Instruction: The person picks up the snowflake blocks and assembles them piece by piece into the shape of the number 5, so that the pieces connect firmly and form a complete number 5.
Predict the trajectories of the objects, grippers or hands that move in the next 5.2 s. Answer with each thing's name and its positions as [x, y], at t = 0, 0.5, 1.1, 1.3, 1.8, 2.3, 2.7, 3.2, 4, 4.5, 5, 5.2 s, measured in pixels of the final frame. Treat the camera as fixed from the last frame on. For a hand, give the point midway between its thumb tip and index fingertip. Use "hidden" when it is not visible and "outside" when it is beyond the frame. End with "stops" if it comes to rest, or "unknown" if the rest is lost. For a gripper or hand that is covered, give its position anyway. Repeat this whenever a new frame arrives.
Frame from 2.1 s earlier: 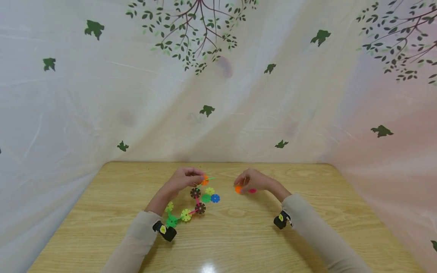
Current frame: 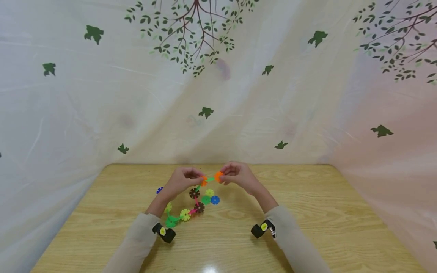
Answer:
orange snowflake block: [219, 177] [218, 177] [217, 176] [217, 176] [217, 177] [216, 177] [213, 178] [207, 173] [201, 172] stops
light blue snowflake block: [215, 200] [215, 200] [215, 200] [215, 200] [215, 200] [215, 200] [215, 200] [215, 200] [215, 200] [215, 199] [219, 198] [219, 192]
right hand: [220, 175] [219, 176] [218, 175] [218, 175] [219, 176] [217, 175] [215, 176] [216, 182] [216, 201] [217, 200] [221, 197] [220, 190]

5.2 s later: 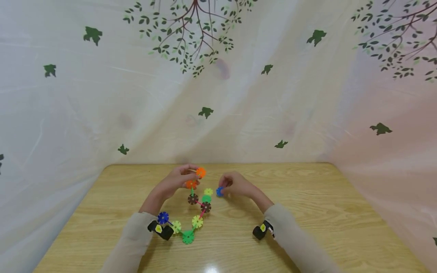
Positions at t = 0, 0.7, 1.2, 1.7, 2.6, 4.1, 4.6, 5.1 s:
light blue snowflake block: [220, 192] [213, 173] [212, 171] [212, 171] [211, 172] [209, 174] [205, 172] [205, 173]
right hand: [220, 189] [214, 173] [213, 171] [213, 171] [212, 173] [210, 174] [211, 195] [206, 200]

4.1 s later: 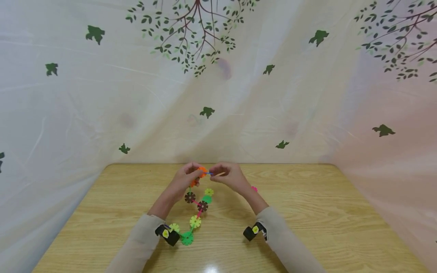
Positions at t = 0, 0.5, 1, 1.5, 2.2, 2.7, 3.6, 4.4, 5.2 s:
green snowflake block: [207, 199] [207, 199] [207, 199] [212, 200] [219, 187] [215, 174] stops
right hand: [211, 174] [212, 195] [207, 200] [212, 201] [219, 184] [216, 172] stops

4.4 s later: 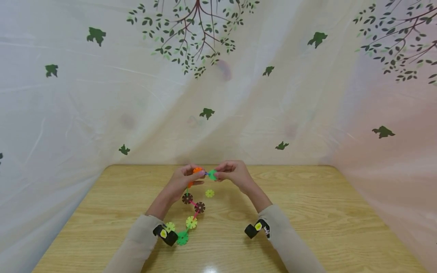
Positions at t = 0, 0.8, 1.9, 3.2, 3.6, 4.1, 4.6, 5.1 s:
orange snowflake block: [197, 171] [197, 170] [196, 170] [186, 167] stops
green snowflake block: [212, 175] [212, 175] [210, 176] [200, 164] stops
left hand: [206, 172] [205, 172] [204, 173] [199, 163] stops
right hand: [216, 172] [215, 172] [213, 173] [214, 183] [211, 193] [209, 193] [212, 195] [211, 186]

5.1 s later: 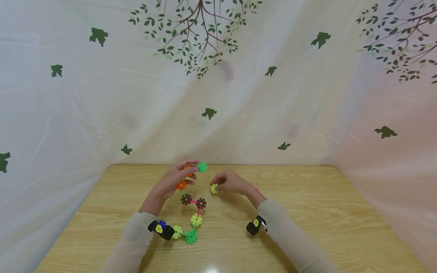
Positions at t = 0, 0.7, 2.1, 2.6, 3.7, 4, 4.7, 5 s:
multicolored snowflake block chain: [201, 203] [201, 203] [211, 202] stops
orange snowflake block: [186, 168] [185, 168] [189, 173] [189, 173] hidden hidden [189, 179] [189, 180]
yellow snowflake block: [214, 188] [210, 170] [210, 166] [209, 168] [208, 170] [207, 170] stops
right hand: [213, 187] [211, 169] [211, 165] [210, 168] [208, 171] [209, 171] [226, 179] [240, 183]

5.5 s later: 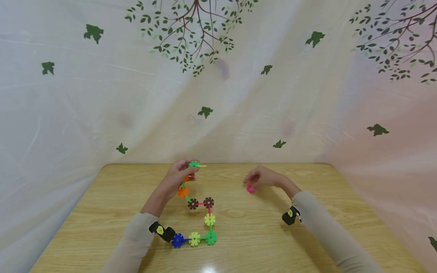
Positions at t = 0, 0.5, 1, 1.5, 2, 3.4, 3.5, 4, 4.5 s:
multicolored snowflake block chain: [206, 202] [205, 202] [206, 203] [205, 203] [206, 204] [213, 199] stops
pink snowflake block: [251, 190] [250, 188] [250, 188] [249, 186] [238, 180] [220, 161] stops
right hand: [248, 187] [249, 189] [250, 189] [249, 187] [237, 178] [220, 160] [220, 161] stops

